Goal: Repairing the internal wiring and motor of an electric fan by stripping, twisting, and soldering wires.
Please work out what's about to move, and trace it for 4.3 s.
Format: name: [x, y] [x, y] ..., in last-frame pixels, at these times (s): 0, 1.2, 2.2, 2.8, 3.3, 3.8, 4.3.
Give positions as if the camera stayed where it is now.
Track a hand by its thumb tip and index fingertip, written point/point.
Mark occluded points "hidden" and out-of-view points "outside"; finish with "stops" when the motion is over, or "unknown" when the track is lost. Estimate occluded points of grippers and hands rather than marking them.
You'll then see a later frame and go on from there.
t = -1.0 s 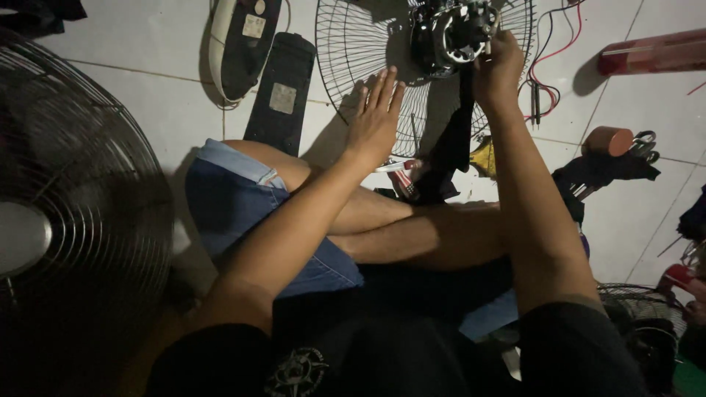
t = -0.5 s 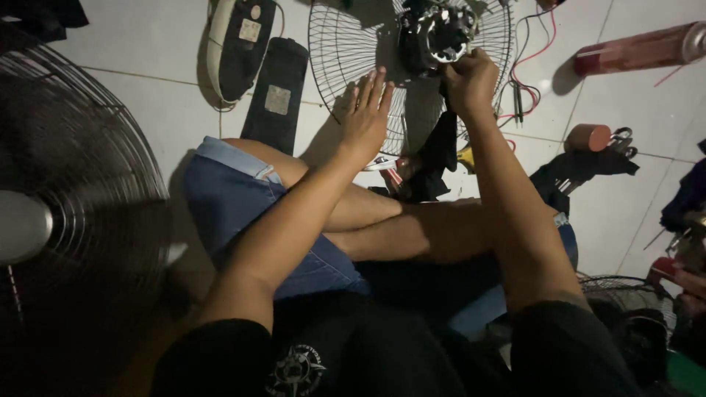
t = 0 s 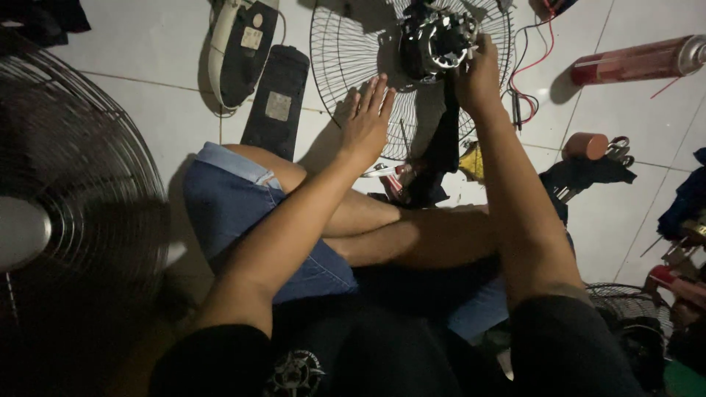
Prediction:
long black cloth: [443, 138] [453, 142] hidden [481, 86] stops
small black cloth: hidden hidden hidden [519, 123] [552, 142] [521, 128] [521, 133]
small red-handled cutter: [388, 171] hidden hidden [416, 160] [404, 150] hidden hidden
left hand: [380, 121]/[390, 87] [401, 120]/[405, 87] [378, 104]/[396, 94] [402, 165]/[398, 141] [381, 150]/[379, 154] [390, 159]/[398, 143] [373, 162]/[383, 152]
right hand: [456, 62]/[454, 50] [469, 129]/[465, 122] [460, 169]/[454, 120] [527, 132]/[530, 128] [482, 143]/[502, 113] [492, 131]/[496, 129] [472, 119]/[480, 117]

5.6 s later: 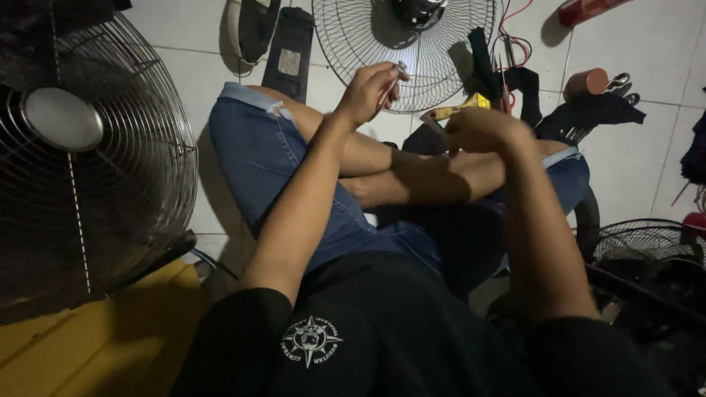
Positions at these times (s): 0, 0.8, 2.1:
small red-handled cutter: [387, 88] [410, 95] [418, 100]
thin metal rod tool: [436, 127] [498, 42] [482, 48]
left hand: [393, 72]/[408, 82] [417, 75]/[431, 75] [417, 92]/[421, 105]
right hand: [454, 144]/[455, 141] [445, 68]/[453, 60] [448, 69]/[443, 68]

